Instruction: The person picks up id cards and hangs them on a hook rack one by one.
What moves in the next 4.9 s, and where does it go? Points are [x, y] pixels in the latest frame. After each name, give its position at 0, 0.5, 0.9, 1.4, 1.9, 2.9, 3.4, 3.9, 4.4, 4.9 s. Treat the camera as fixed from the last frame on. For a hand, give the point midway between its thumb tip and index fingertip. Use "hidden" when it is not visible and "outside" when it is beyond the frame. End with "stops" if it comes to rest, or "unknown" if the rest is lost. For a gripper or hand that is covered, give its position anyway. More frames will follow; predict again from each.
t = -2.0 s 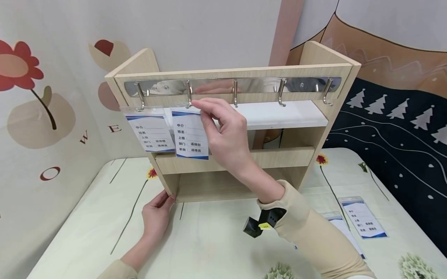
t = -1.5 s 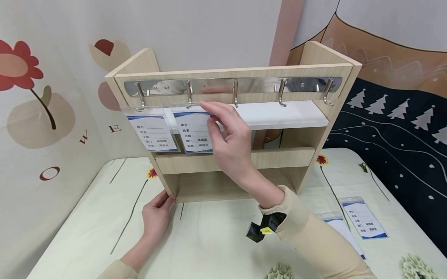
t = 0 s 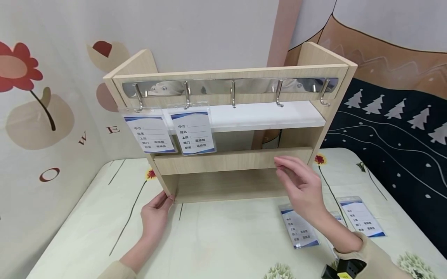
right hand: [270, 168] [285, 181] [291, 189] [292, 198] [289, 208] [287, 210] [288, 210] [288, 208] [287, 206] [285, 205]

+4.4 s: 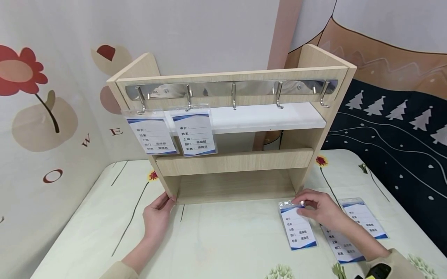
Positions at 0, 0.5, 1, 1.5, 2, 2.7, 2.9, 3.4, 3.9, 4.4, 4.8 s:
blue and white ID card in clear sleeve: [298, 226] [293, 224] [285, 212] [277, 198] [271, 189] [264, 171] [261, 167] [249, 155] [240, 144] [234, 136] [234, 134]
right hand: [288, 208] [286, 207] [282, 197] [277, 185] [272, 174] [266, 157] [264, 152] [252, 140] [243, 126] [238, 116] [236, 112]

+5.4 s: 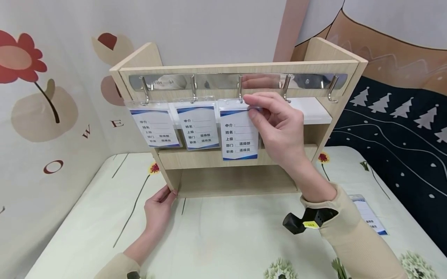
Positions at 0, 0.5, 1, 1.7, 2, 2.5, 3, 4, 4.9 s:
right hand: [242, 104] [242, 104] [242, 102] [241, 102] [243, 104] [261, 115] [297, 156] [333, 203] [331, 217]

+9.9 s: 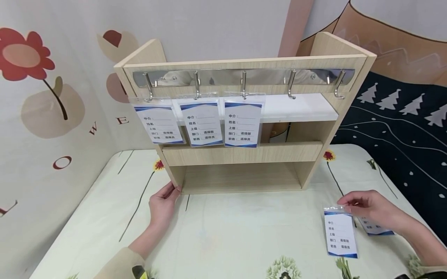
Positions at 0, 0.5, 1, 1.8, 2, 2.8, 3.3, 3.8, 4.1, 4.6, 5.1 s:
blue and white ID card in clear sleeve: [340, 232] [335, 221] [328, 207] [317, 190] [314, 187] [311, 168] [305, 158] [304, 150] [301, 145] [293, 138] [288, 129]
right hand: [337, 207] [336, 198] [334, 187] [324, 173] [324, 170] [324, 153] [316, 140] [315, 128] [314, 122] [309, 113] [304, 107]

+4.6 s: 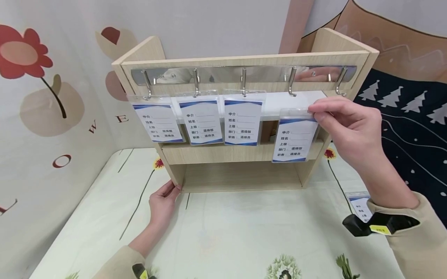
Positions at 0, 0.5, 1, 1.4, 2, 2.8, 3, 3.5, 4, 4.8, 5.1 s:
blue and white ID card in clear sleeve: [294, 136] [289, 127] [288, 121] [288, 121] [288, 122] [288, 125] [287, 125] [285, 122] stops
right hand: [310, 111] [305, 105] [304, 97] [303, 93] [300, 90] [297, 91] [296, 90] [295, 91] [298, 90] [315, 109] [327, 122]

